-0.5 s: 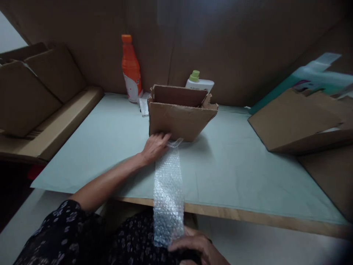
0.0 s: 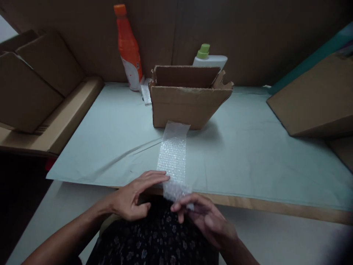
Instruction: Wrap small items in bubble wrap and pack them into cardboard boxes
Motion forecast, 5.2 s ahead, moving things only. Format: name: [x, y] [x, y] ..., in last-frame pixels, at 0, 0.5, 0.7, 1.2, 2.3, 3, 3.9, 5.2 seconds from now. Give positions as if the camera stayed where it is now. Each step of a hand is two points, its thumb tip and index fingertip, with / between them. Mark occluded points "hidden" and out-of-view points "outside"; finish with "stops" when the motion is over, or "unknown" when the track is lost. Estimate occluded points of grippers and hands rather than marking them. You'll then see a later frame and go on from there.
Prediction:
open cardboard box with red packets: [185, 100] [185, 100] [185, 100] [185, 100] [185, 100] [185, 100] [188, 102] [153, 115]
long bubble wrap strip: [174, 162] [175, 154] [172, 153] [171, 159] [169, 162] [172, 167] [191, 94] [154, 120]
left hand: [155, 197]/[172, 179] [162, 171]/[163, 152] [164, 179]/[166, 160] [162, 170]/[165, 161] [159, 165]/[160, 156] [166, 168]/[165, 147] [166, 110]/[174, 112] [139, 129]/[131, 125]
right hand: [206, 222]/[179, 199] [178, 187]/[172, 175] [177, 181]/[169, 176] [180, 179]/[177, 170] [178, 171]/[174, 161] [178, 174]/[172, 159] [201, 93]/[198, 92] [185, 129]/[184, 126]

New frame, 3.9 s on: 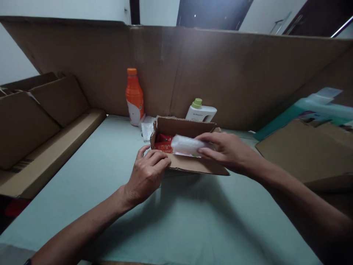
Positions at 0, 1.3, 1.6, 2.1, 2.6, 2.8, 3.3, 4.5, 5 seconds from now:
open cardboard box with red packets: [185, 151] [149, 160] [184, 170] [219, 181] [292, 204] outside outside hidden hidden
long bubble wrap strip: [188, 146] [150, 167] [150, 167] [150, 167] hidden hidden hidden hidden hidden
open cardboard box with red snack bag: [25, 127] [25, 127] [25, 127] [25, 127] [25, 127] [25, 127] [25, 127] [25, 127] outside
left hand: [164, 161]/[171, 162] [133, 181]/[124, 170] [156, 189]/[149, 178] [192, 187]/[187, 174] [256, 195]/[248, 170] [320, 230]/[319, 197] outside/[314, 212] unknown
right hand: [197, 147]/[194, 144] [183, 184]/[181, 177] [211, 197]/[210, 193] [250, 215]/[250, 210] [322, 245]/[330, 240] outside outside unknown

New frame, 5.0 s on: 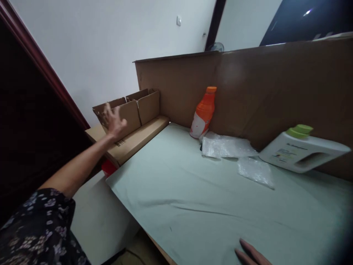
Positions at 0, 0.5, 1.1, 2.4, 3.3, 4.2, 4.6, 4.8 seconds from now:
open cardboard box with red snack bag: [120, 119] [124, 130] [234, 234] [195, 177] [200, 179] [238, 169] stops
bubble wrap sheet: [218, 148] [218, 148] [218, 148] [221, 148] [299, 222] [332, 236] stops
bubble wrap sheet: [256, 172] [256, 172] [256, 172] [256, 172] [256, 172] [293, 217] outside [240, 248]
left hand: [126, 123]/[121, 110] [115, 127]/[113, 126] [177, 206]/[172, 168] [167, 185]/[162, 178] [170, 186]/[164, 178] [199, 176]/[197, 168] [198, 175]/[198, 168] [197, 175]/[199, 166]

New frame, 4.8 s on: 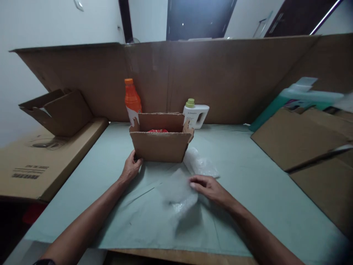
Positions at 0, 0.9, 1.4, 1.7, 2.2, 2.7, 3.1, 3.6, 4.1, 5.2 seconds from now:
open cardboard box with red snack bag: [161, 141] [167, 135] stops
bubble wrap sheet: [201, 163] [198, 162] [208, 169] [227, 188] [224, 182] [225, 199] [166, 223] [163, 240] [161, 234] [166, 240]
bubble wrap sheet: [179, 193] [184, 199] [183, 200] [175, 196] [168, 194] [168, 192] [165, 174] [164, 174] [162, 170] [163, 175]
left hand: [143, 159]/[143, 150] [152, 169]/[150, 157] [156, 179]/[161, 168] [157, 170]/[163, 160] [161, 165]/[167, 159] [164, 194]/[168, 188] [172, 198]/[171, 191] [160, 219]/[160, 206] [156, 206]/[157, 192] [159, 203]/[164, 184]
right hand: [195, 182]/[193, 183] [199, 171]/[197, 162] [217, 180]/[218, 181] [205, 225]/[199, 210] [214, 195]/[212, 181] [229, 188]/[230, 192] outside/[178, 264] [170, 187]/[164, 175] [180, 233]/[168, 202] outside/[172, 264]

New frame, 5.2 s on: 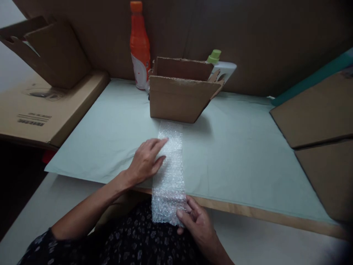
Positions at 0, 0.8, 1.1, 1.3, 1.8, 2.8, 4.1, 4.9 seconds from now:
open cardboard box with red snack bag: [180, 92] [180, 92] [180, 92] [180, 92] [180, 92] [180, 92] [180, 92] [185, 120]
bubble wrap sheet: [168, 184] [169, 162] [168, 163] [168, 161] [166, 161] [169, 160] [178, 155] [260, 189]
bubble wrap sheet: [171, 134] [169, 138] [170, 138] [170, 138] [168, 141] [170, 145] [178, 152] [259, 185]
left hand: [164, 159]/[170, 143] [163, 161]/[159, 143] [161, 159]/[159, 140] [158, 162]/[162, 148] [160, 168]/[166, 147] [159, 164]/[166, 152] [169, 137]/[160, 114] [159, 129]/[166, 134]
right hand: [175, 208]/[170, 200] [181, 178]/[174, 169] [171, 182]/[166, 169] [170, 174]/[165, 166] [174, 163]/[165, 159] [175, 162]/[168, 158] [180, 156]/[177, 153] [248, 193]/[233, 178]

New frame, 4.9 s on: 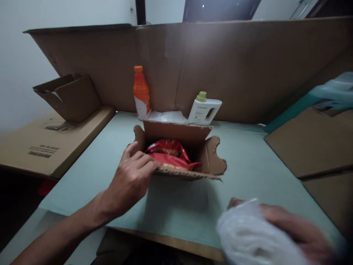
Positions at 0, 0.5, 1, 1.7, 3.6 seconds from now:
open cardboard box with red snack bag: [176, 156] [176, 170] [169, 172] [175, 172] [307, 149]
bubble wrap sheet: [256, 237] [196, 164] [199, 165] [203, 168] hidden
bubble wrap sheet: [254, 232] [196, 164] [199, 165] [203, 168] hidden
left hand: [152, 166]/[160, 169] [152, 184]/[162, 183] [149, 185]/[161, 179] [150, 188]/[143, 171] [276, 174]/[263, 157]
right hand: [241, 243]/[227, 221] [200, 163]/[206, 168] unknown

